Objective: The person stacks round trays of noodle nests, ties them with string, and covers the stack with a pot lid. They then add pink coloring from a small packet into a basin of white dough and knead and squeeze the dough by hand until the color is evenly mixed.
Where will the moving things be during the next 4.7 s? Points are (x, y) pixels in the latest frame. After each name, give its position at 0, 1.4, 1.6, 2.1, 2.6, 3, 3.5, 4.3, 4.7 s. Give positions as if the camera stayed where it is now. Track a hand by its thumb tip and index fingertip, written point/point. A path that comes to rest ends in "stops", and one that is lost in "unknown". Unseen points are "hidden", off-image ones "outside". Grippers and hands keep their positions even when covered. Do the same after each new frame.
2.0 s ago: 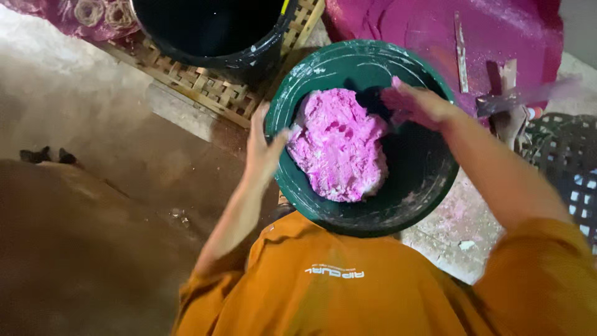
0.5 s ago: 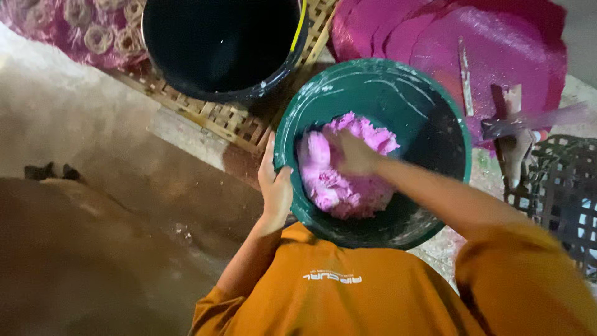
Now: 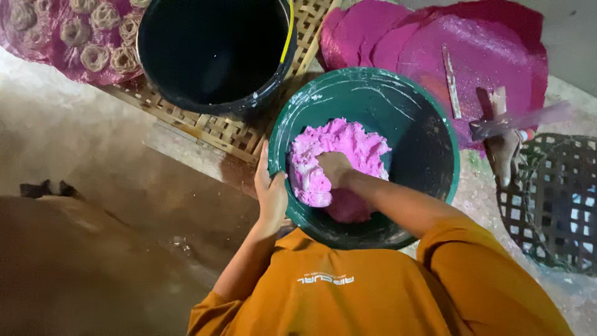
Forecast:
pink dough: (339, 168) (346, 185) (338, 173) (344, 179) (339, 172) (337, 172) (352, 183) (346, 169) (340, 164)
left hand: (281, 172)/(267, 138) (280, 171)/(269, 148) (279, 164)/(267, 142) (280, 171)/(269, 147) (282, 166)/(271, 143) (279, 157)/(268, 133) (282, 170)/(270, 148) (282, 168)/(270, 145) (290, 155)/(274, 128)
right hand: (316, 178)/(318, 172) (327, 202)/(331, 158) (327, 145)/(320, 124) (333, 209)/(325, 198) (359, 167)/(349, 152) (295, 144)/(298, 145) (339, 221)/(349, 177) (347, 214)/(332, 197) (337, 205)/(321, 185)

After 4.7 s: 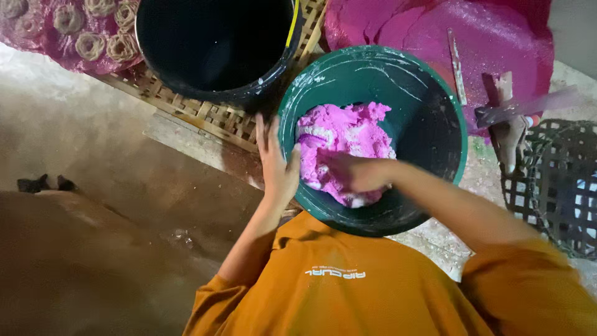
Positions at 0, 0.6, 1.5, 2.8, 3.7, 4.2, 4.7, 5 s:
pink dough: (344, 152) (343, 153) (344, 165) (346, 161) (339, 177) (335, 154) (340, 158) (350, 173)
left hand: (293, 143)/(277, 115) (294, 118)/(290, 95) (281, 154)/(286, 119) (287, 154)/(279, 110) (283, 154)/(273, 111) (282, 141)/(278, 98) (282, 133)/(278, 90) (284, 136)/(279, 95)
right hand: (341, 194)/(325, 175) (304, 114)/(306, 119) (323, 142)/(314, 123) (401, 147)/(379, 154) (349, 196)/(346, 190) (360, 179)/(348, 171) (294, 124)/(299, 129) (363, 210)/(343, 182)

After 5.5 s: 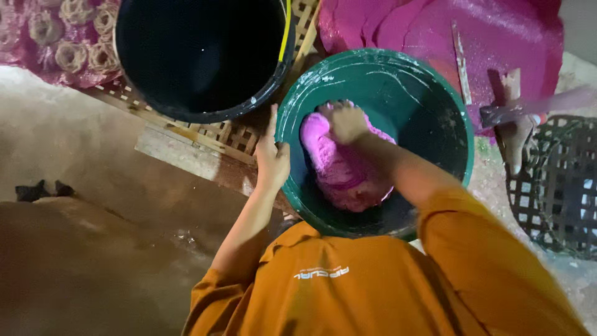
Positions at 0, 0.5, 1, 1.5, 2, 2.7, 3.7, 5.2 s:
pink dough: (347, 161) (353, 157) (346, 149) (345, 154) (354, 186) (343, 156) (357, 157) (352, 159)
green plastic basin: (374, 146) (377, 142) (374, 142) (376, 143) (374, 145) (376, 143) (374, 132) (377, 150)
left hand: (280, 145)/(272, 100) (280, 137)/(271, 97) (280, 136)/(270, 94) (281, 139)/(274, 98) (283, 143)/(275, 103) (285, 136)/(275, 97) (284, 124)/(272, 86) (284, 148)/(279, 110)
right hand: (325, 137)/(322, 110) (369, 185)/(354, 167) (353, 193)/(341, 166) (343, 89)/(328, 105) (369, 223)/(367, 195) (369, 175)/(353, 154) (370, 197)/(380, 133) (404, 165)/(401, 156)

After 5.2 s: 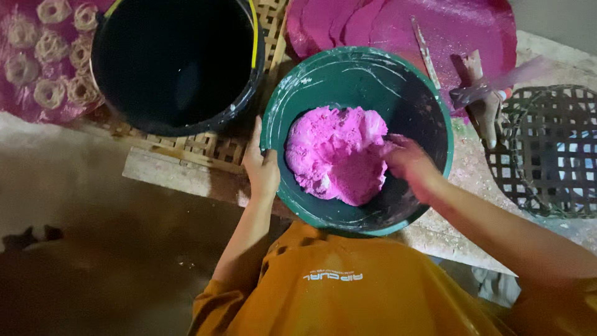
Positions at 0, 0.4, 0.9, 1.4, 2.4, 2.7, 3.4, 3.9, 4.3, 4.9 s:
pink dough: (336, 154) (331, 147) (332, 167) (326, 153) (344, 173) (333, 151) (334, 152) (337, 154) (334, 163) (353, 169)
right hand: (385, 151)/(381, 144) (344, 80)/(337, 105) (330, 188)/(326, 183) (350, 175)/(333, 156) (344, 203)/(358, 149) (319, 128)/(312, 103) (316, 162)/(318, 159) (387, 105)/(375, 114) (280, 146)/(277, 146) (345, 199)/(357, 146)

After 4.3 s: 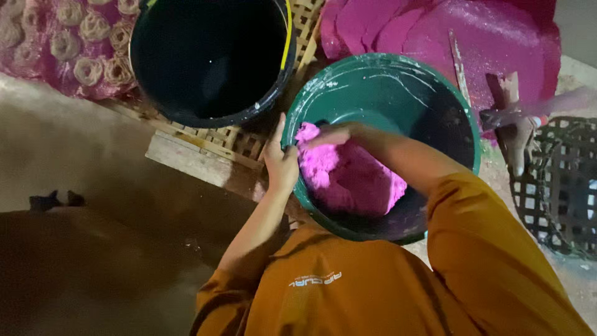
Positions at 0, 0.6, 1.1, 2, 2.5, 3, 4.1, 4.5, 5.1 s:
pink dough: (351, 173) (370, 182) (358, 170) (359, 169) (354, 177) (369, 180) (359, 163) (361, 164) (382, 182)
right hand: (299, 150)/(296, 148) (357, 212)/(377, 159) (338, 172)/(340, 139) (399, 149)/(392, 141) (319, 171)/(324, 146) (350, 199)/(363, 156) (348, 191)/(344, 181) (363, 88)/(349, 119) (390, 229)/(396, 207)

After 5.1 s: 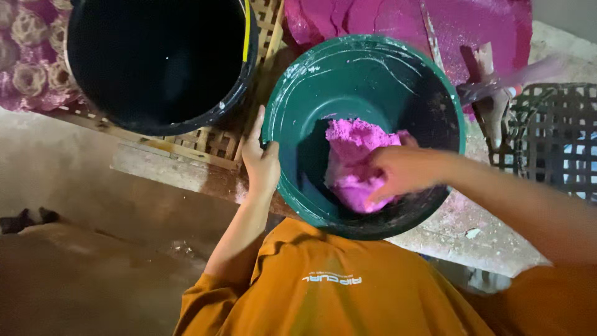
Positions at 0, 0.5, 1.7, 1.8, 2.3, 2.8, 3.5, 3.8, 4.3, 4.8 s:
pink dough: (362, 165) (343, 148) (343, 152) (343, 153) (331, 148) (336, 135) (334, 130) (334, 137) (326, 142) (352, 163)
left hand: (273, 144)/(262, 107) (269, 143)/(260, 107) (271, 143)/(262, 108) (273, 147)/(263, 109) (273, 140)/(262, 106) (276, 147)/(262, 111) (278, 144)/(263, 111) (280, 146)/(265, 114) (271, 141)/(259, 107) (278, 154)/(264, 119)
right hand: (373, 212)/(378, 188) (326, 110)/(317, 93) (370, 122)/(373, 123) (375, 133)/(375, 141) (336, 144)/(310, 158) (321, 161)/(322, 116) (313, 153)/(304, 127) (389, 108)/(383, 96) (289, 115)/(283, 120) (354, 185)/(344, 173)

